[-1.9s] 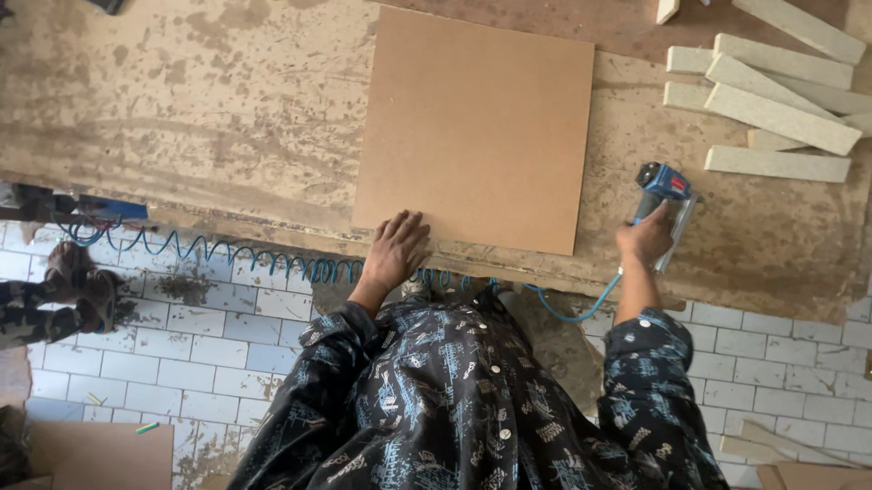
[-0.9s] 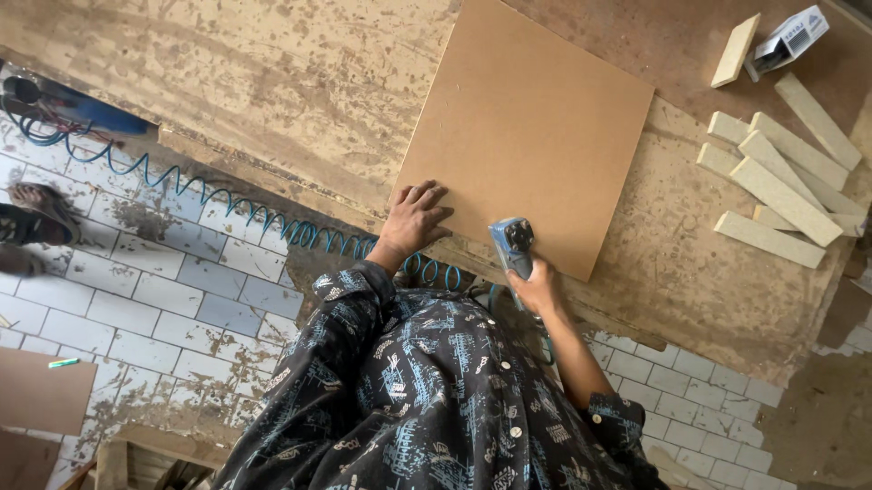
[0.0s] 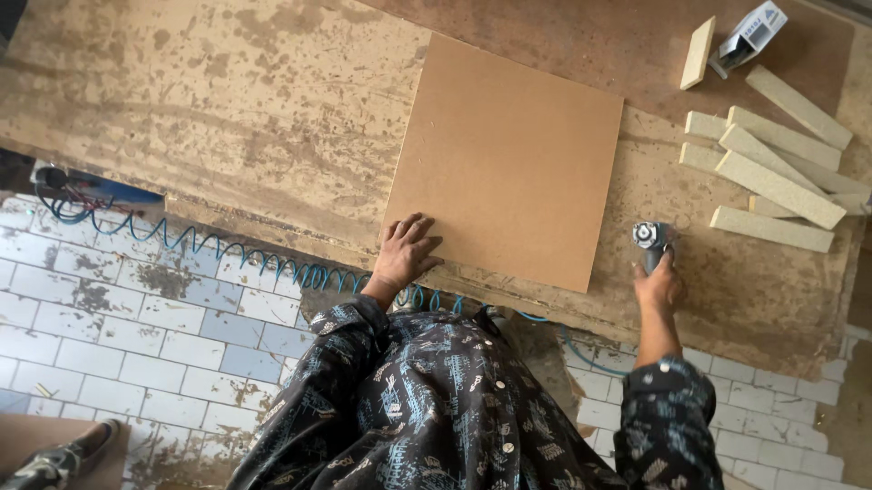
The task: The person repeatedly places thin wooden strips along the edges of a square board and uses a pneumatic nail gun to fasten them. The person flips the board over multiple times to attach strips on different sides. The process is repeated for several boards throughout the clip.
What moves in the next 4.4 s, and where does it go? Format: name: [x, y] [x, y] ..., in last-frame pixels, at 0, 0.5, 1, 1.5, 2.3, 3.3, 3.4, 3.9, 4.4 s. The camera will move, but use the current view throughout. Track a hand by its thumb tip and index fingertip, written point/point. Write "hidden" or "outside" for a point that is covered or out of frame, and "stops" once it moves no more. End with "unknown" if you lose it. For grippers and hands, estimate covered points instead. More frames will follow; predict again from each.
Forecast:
square brown board: [507, 161] [487, 165] [530, 147] [468, 135] [496, 120] [509, 161] stops
blue pneumatic nail gun: [653, 245] [675, 255] stops
pale wooden strip: [773, 229] [773, 229] [773, 229] [773, 229] [604, 266] [510, 272] [508, 271] [510, 272] hidden
left hand: [439, 262]/[438, 238] [451, 275]/[450, 282] [463, 250]/[464, 237] [392, 142]/[381, 135] [454, 227]/[437, 180] [435, 278]/[406, 249] [438, 272]/[406, 251] [433, 267]/[401, 247] [432, 264]/[403, 247]
right hand: [634, 261]/[672, 242] [548, 257]/[559, 253] [640, 223]/[629, 217] [629, 251]/[622, 233] [554, 259]/[558, 251] [577, 291]/[593, 262] [568, 290]/[591, 264] [566, 285]/[587, 265] [569, 281]/[588, 266]

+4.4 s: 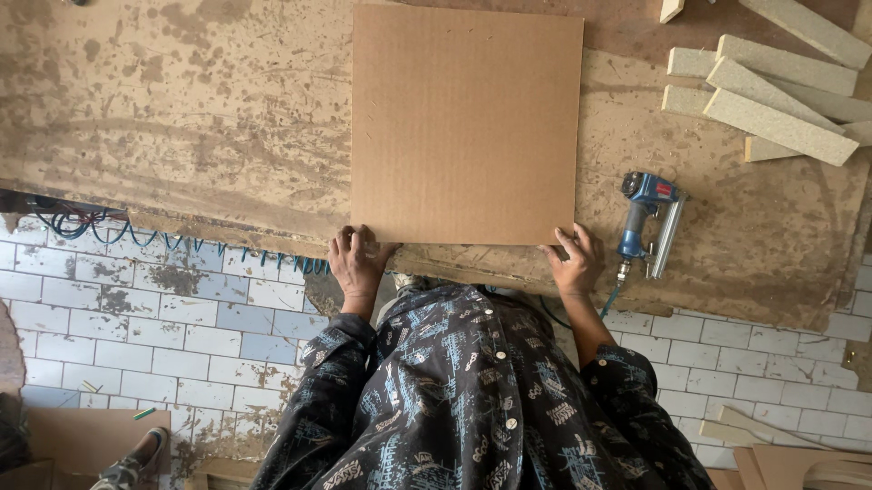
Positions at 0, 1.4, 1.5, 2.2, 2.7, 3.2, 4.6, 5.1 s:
square brown board: [466, 125] [447, 130] [447, 130] [447, 130] [440, 135] [457, 123] [485, 84] [468, 81]
blue pneumatic nail gun: [647, 216] [471, 244] [478, 247] [602, 205] [650, 198] stops
pale wooden strip with purple mark: [812, 142] [812, 142] [812, 142] [812, 142] [812, 142] [812, 142] [769, 211] [794, 289]
left hand: [395, 245]/[363, 230] [439, 251]/[426, 211] [440, 251]/[427, 211] [436, 253]/[427, 214] [433, 254]/[437, 255] [405, 213]/[410, 209] [443, 200]/[445, 196] [343, 184]/[334, 175]
right hand: [541, 249]/[559, 231] [486, 273]/[491, 256] [493, 274]/[499, 260] [599, 229]/[619, 206] [519, 224]/[539, 212] [548, 223]/[544, 222] [713, 246]/[720, 250] [711, 336]/[714, 326]

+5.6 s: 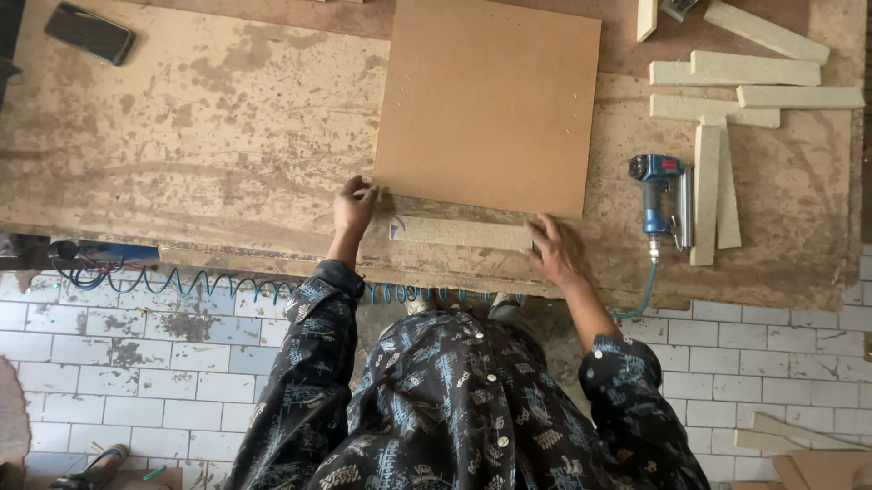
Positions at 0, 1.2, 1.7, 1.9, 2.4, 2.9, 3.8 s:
square brown board: [488, 102] [472, 118] [478, 115] [483, 115] [486, 114] [483, 112] [451, 117]
blue pneumatic nail gun: [661, 193] [661, 193] [661, 193] [661, 193] [661, 193] [661, 193] [470, 224]
left hand: [375, 188]/[360, 177] [392, 231]/[370, 204] [401, 217]/[378, 195] [406, 214]/[381, 192] [408, 215]/[383, 195] [404, 216]/[377, 191] [435, 233]/[420, 195]
right hand: [526, 251]/[527, 221] [537, 244]/[556, 224] [544, 235]/[561, 220] [546, 232]/[563, 218] [545, 232]/[567, 219] [562, 227]/[590, 215] [475, 254]/[481, 246]

